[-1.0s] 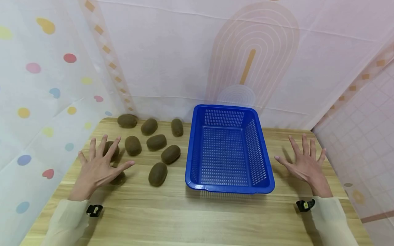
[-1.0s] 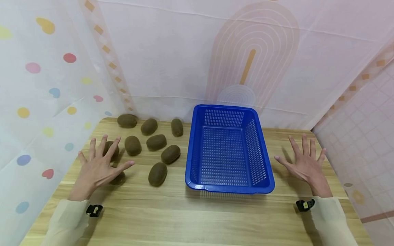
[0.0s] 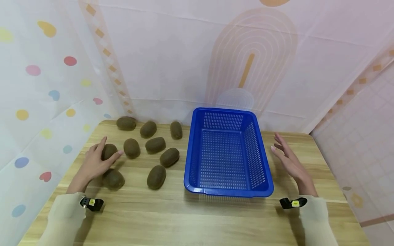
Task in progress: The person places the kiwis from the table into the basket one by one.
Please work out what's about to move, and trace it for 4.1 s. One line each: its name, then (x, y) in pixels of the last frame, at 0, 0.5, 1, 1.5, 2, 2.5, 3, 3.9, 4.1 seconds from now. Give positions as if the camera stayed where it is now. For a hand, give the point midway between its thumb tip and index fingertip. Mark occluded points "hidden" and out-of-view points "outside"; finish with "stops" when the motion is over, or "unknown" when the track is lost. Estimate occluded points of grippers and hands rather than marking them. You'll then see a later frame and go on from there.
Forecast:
brown kiwi: (109, 152) (110, 151) (111, 152) (114, 145) (125, 140) (139, 134) (154, 131) (185, 125) (189, 126)
left hand: (106, 143) (107, 145) (108, 146) (112, 141) (123, 135) (137, 131) (151, 127) (181, 122) (185, 123)
right hand: (264, 139) (253, 141) (250, 143) stops

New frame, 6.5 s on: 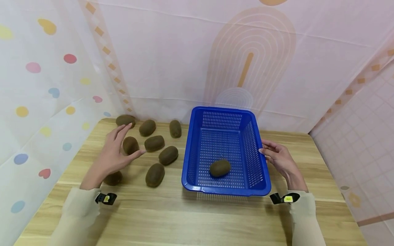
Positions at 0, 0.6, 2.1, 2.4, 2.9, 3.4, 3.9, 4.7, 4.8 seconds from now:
brown kiwi: (113, 178) (113, 178) (115, 171) (118, 166) (128, 156) (139, 149) (157, 144) (187, 134) (190, 134)

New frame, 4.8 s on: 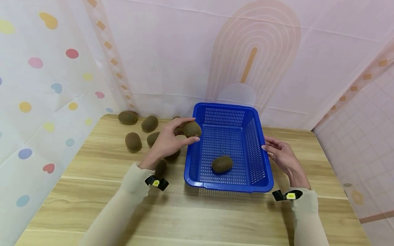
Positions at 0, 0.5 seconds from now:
brown kiwi: (192, 131) (229, 148)

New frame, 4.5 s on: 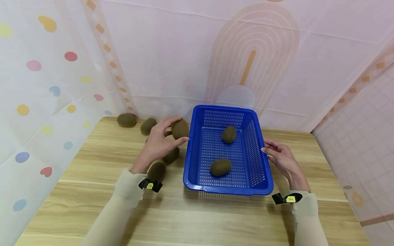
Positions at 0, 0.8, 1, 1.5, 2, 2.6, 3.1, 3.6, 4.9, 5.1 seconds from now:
brown kiwi: (180, 130) (221, 146) stops
brown kiwi: (156, 172) (156, 172) (156, 172) (156, 172) (156, 172) (156, 171) (156, 173) (157, 170) (171, 146) (177, 144)
left hand: (176, 128) (194, 130) (187, 127) (170, 134) (159, 147) (155, 165) (155, 170) (155, 167) (169, 142) (174, 140)

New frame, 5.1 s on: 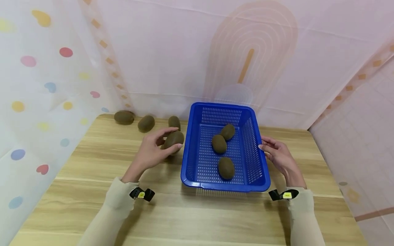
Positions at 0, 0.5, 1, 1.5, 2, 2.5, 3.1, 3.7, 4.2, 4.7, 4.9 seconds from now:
brown kiwi: (174, 141) (187, 135) (194, 136) (214, 174) stops
brown kiwi: (155, 139) (155, 139) (155, 139) (155, 139) (155, 139) (155, 139) (155, 139) (154, 138) (154, 136) (158, 132) (160, 130)
left hand: (172, 137) (184, 132) (192, 133) (186, 129) (172, 129) (159, 130) (149, 132) (146, 136) (147, 134) (151, 130) (154, 129)

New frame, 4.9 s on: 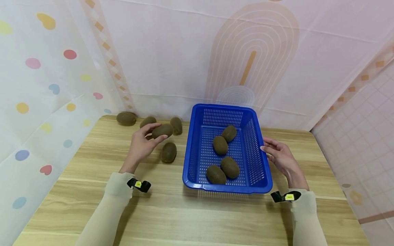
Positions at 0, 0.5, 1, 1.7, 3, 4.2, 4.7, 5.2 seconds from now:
brown kiwi: (162, 132) (172, 129) (183, 130) (196, 137) (204, 159) stops
brown kiwi: (169, 152) (169, 152) (169, 152) (169, 152) (169, 152) (170, 150) (172, 144) (177, 137)
left hand: (156, 130) (165, 128) (176, 129) (190, 137) (169, 139) (167, 148) (169, 141) (173, 134)

